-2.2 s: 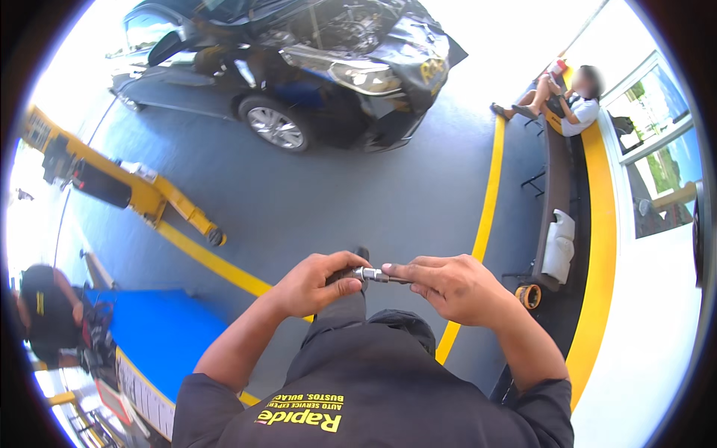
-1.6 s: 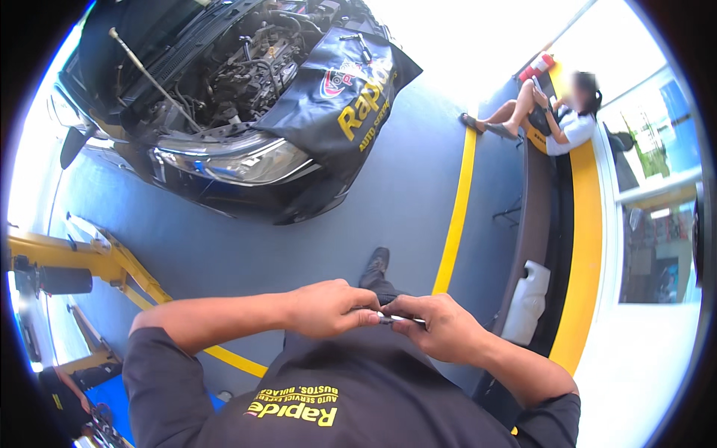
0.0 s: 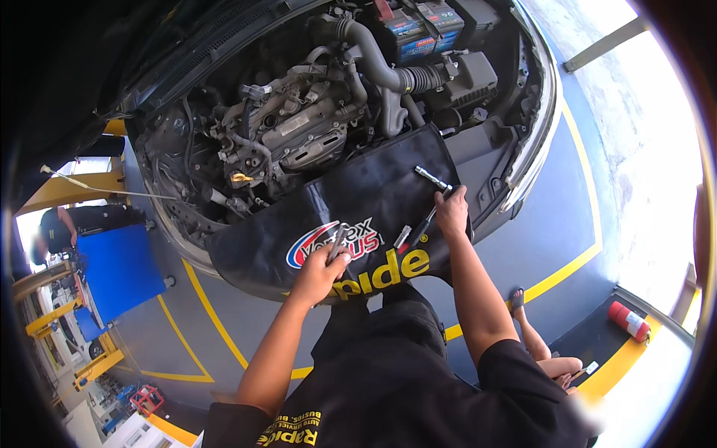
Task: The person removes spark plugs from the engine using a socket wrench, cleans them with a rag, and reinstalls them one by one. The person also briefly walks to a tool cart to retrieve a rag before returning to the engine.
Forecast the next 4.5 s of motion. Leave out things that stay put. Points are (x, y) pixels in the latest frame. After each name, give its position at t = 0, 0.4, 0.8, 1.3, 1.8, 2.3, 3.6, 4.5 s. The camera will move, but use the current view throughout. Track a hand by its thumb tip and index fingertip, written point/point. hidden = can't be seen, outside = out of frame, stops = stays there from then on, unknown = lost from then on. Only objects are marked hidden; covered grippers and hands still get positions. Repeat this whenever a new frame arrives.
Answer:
long chrome extension bar with spark plug socket: (334, 251) (336, 265) (340, 268) (369, 242) (410, 202) (384, 183) (268, 104) (275, 107)
ratchet wrench with blue-black handle: (432, 214) (430, 212) (446, 210) (455, 220) (471, 219) (450, 196) (345, 157) (279, 109)
short chrome extension with small socket: (430, 177) (430, 177) (435, 178) (431, 203) (434, 203) (415, 231) stops
left hand: (343, 257)/(346, 261) (339, 244)/(350, 245) (352, 253)/(355, 255) (385, 240)/(384, 236) (431, 205)/(426, 196) (393, 183)/(394, 181) (272, 114)/(269, 108) (279, 114)/(271, 111)
right hand: (437, 192)/(453, 191) (431, 213)/(444, 210) (441, 202)/(454, 196) (448, 221)/(455, 204) (464, 218)/(475, 204) (444, 205)/(452, 186) (344, 161)/(345, 142) (280, 112)/(270, 102)

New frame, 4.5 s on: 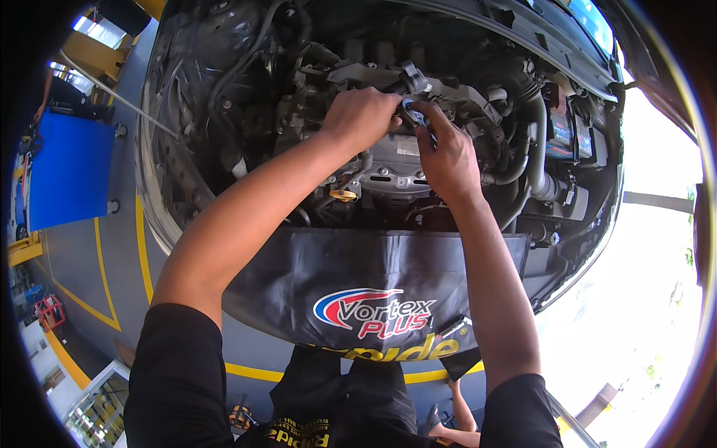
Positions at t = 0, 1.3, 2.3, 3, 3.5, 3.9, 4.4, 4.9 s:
ratchet wrench with blue-black handle: (423, 127) (405, 128) (419, 148) (429, 150) (475, 128) (420, 136) (426, 156) (431, 177)
left hand: (401, 123)/(390, 110) (391, 109)/(403, 107) (400, 117)/(406, 110) (421, 151)/(416, 121) (450, 129)/(441, 112) (408, 120)/(413, 116) (395, 114)/(407, 103) (408, 113)/(421, 101)
right hand: (422, 130)/(417, 108) (399, 139)/(400, 108) (417, 161)/(434, 159) (430, 163)/(441, 157) (480, 133)/(482, 121) (420, 146)/(434, 130) (426, 132)/(419, 115) (428, 146)/(427, 130)

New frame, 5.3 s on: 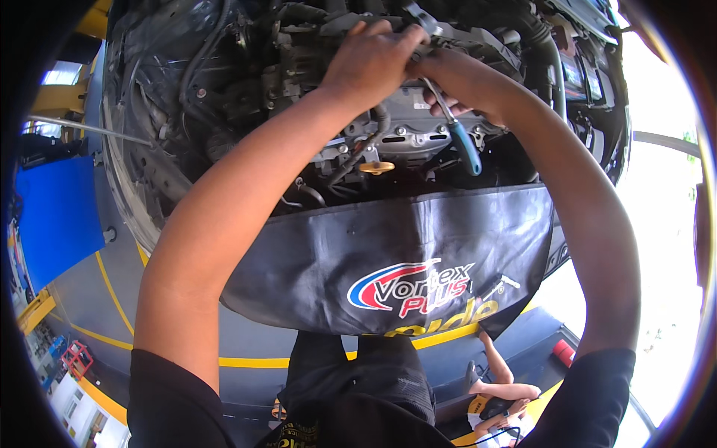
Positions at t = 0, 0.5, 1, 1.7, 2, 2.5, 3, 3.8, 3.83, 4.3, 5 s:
long chrome extension bar with spark plug socket: hidden (387, 52) (394, 63) (397, 67) (406, 72) hidden hidden hidden hidden (428, 75) (422, 74)
ratchet wrench with blue-black handle: (453, 123) (493, 198) (512, 249) (514, 274) stops
left hand: (412, 67)/(420, 40) (393, 60)/(390, 40) (397, 72)/(393, 53) (344, 86)/(345, 58) (261, 245)/(253, 228) (293, 262)/(284, 243) (303, 258)/(292, 241) (304, 257)/(293, 241) (304, 257)/(293, 241) (302, 259)/(292, 242) (292, 268)/(281, 251)
right hand: (420, 78)/(416, 75) (443, 56)/(429, 40) (501, 260)/(504, 249) (408, 65)/(409, 63) (419, 71)/(425, 66) (423, 73)/(431, 58) (426, 72)/(435, 62) (426, 73)/(433, 64) (424, 72)/(431, 62) (427, 74)/(435, 62) (429, 78)/(432, 66)

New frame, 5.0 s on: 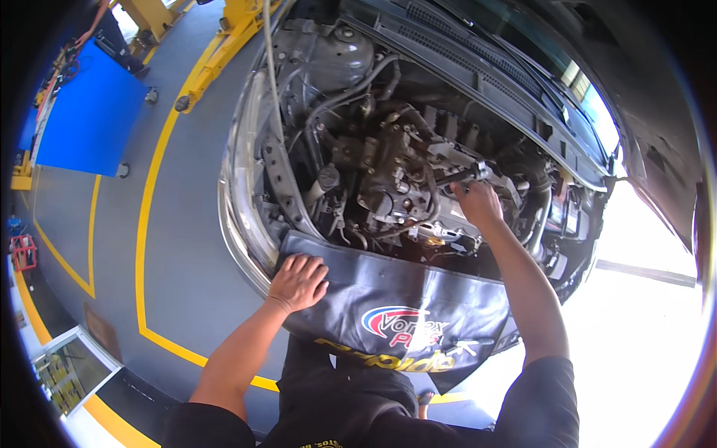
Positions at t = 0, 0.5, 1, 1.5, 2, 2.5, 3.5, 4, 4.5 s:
long chrome extension bar with spark plug socket: (460, 190) (467, 188) (469, 188) (470, 185) (466, 189) (477, 188) (472, 184) (468, 187) (473, 183)

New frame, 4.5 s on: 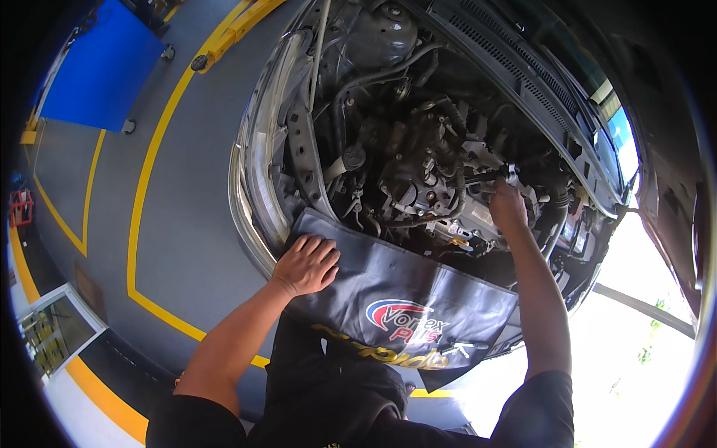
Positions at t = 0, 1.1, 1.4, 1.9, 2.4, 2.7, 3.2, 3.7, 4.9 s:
long chrome extension bar with spark plug socket: (496, 187) (494, 193) (490, 189) (490, 192) (489, 194) (492, 192) (493, 188) (516, 192) (391, 353)
left hand: (334, 269)/(333, 253) (336, 271)/(334, 256) (335, 267)/(333, 253) (333, 269)/(332, 254) (332, 269)/(332, 253) (332, 269)/(332, 253) (331, 269)/(332, 252) (329, 268)/(331, 251) (364, 369)/(361, 347)
right hand: (484, 189)/(494, 194) (492, 197)/(499, 191) (494, 195)/(495, 186) (486, 193)/(491, 188) (485, 192)/(495, 187) (487, 193)/(493, 187) (489, 191)/(496, 180) (511, 191)/(517, 188) (411, 362)/(409, 348)

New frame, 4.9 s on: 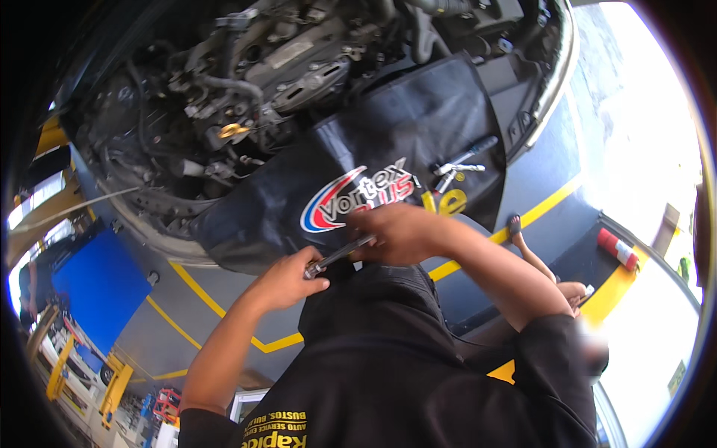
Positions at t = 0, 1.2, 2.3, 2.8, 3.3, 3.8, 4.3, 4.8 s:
long chrome extension bar with spark plug socket: (339, 254) (448, 180) (466, 224) (403, 234) (360, 282) (309, 136) (262, 24) (270, 36)
left hand: (327, 289)/(317, 268) (381, 199)/(385, 170) (445, 176)/(445, 166) (383, 234)/(388, 224) (352, 278)/(357, 286) (295, 210)/(288, 187) (296, 212)/(285, 193) (299, 212)/(286, 193)
right hand: (356, 251)/(356, 233) (439, 181)/(446, 187) (454, 203)/(453, 206) (429, 245)/(416, 227) (376, 290)/(366, 275) (347, 111)/(359, 101) (265, 13)/(275, 7) (268, 37)/(279, 31)

